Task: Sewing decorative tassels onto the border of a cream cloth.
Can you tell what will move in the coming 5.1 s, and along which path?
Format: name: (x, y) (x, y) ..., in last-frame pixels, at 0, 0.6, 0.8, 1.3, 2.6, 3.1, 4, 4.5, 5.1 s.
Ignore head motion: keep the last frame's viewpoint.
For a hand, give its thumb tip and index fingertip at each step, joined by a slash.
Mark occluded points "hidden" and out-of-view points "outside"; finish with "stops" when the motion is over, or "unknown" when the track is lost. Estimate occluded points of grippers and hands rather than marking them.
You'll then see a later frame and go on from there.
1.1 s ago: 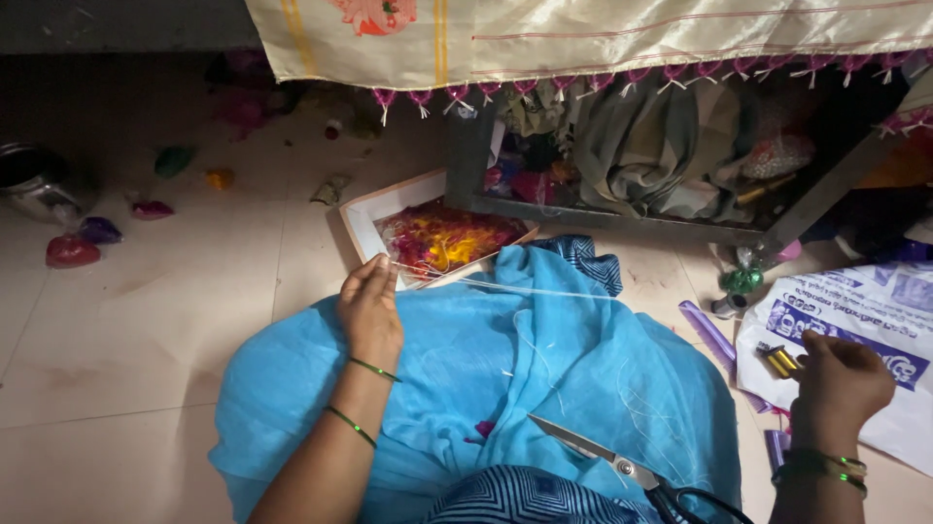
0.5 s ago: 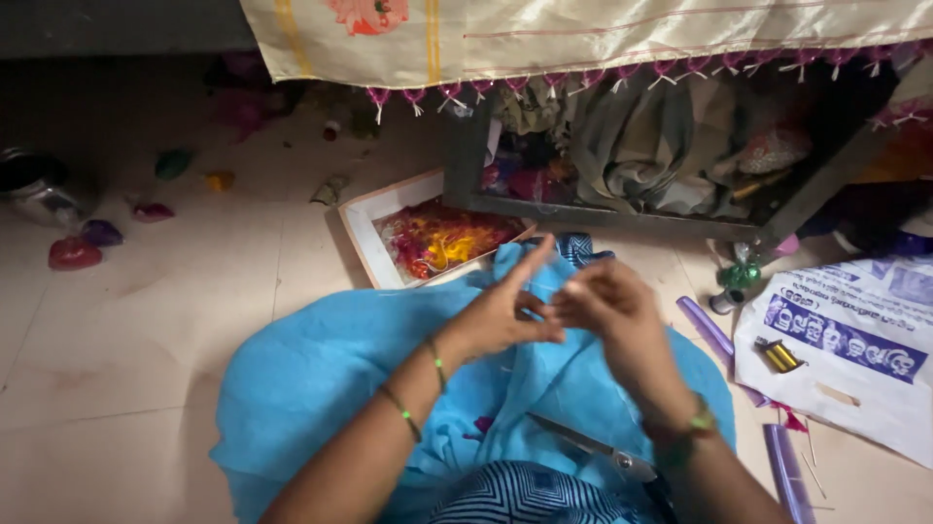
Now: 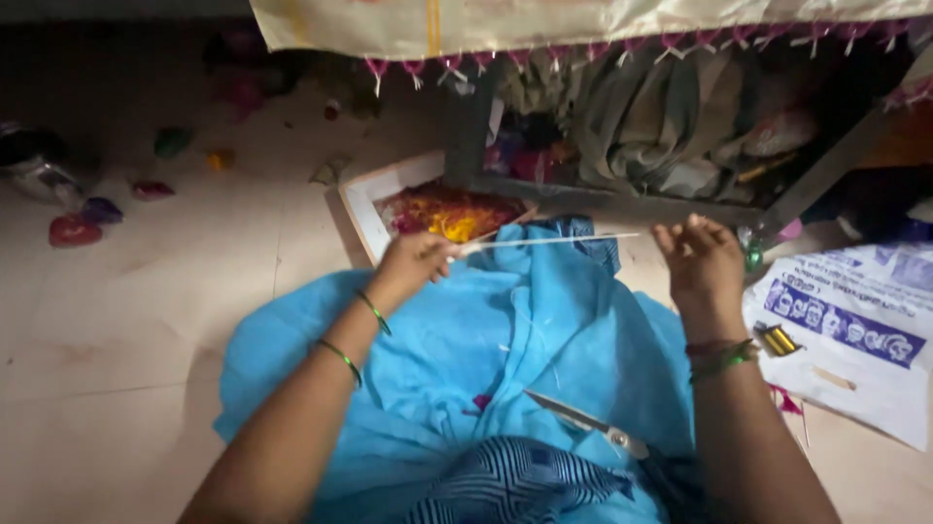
white thread strand: (551, 240) (517, 287) (523, 288) (499, 296) (496, 288) stops
small magenta tassel: (481, 402) (481, 402) (481, 402) hidden (501, 313) (502, 318) (501, 318) (504, 316) (497, 311)
left hand: (453, 251)/(459, 257) (530, 314)/(528, 263) (503, 300)/(507, 288) (486, 403)/(492, 391) (486, 312)/(488, 302) stops
right hand: (689, 221)/(692, 221) (537, 264)/(534, 260) (558, 259)/(555, 258) (557, 274)/(555, 272) (515, 323)/(508, 319) (514, 328)/(508, 325) (510, 320)/(505, 318) (514, 324)/(509, 322) (515, 329)/(509, 325)

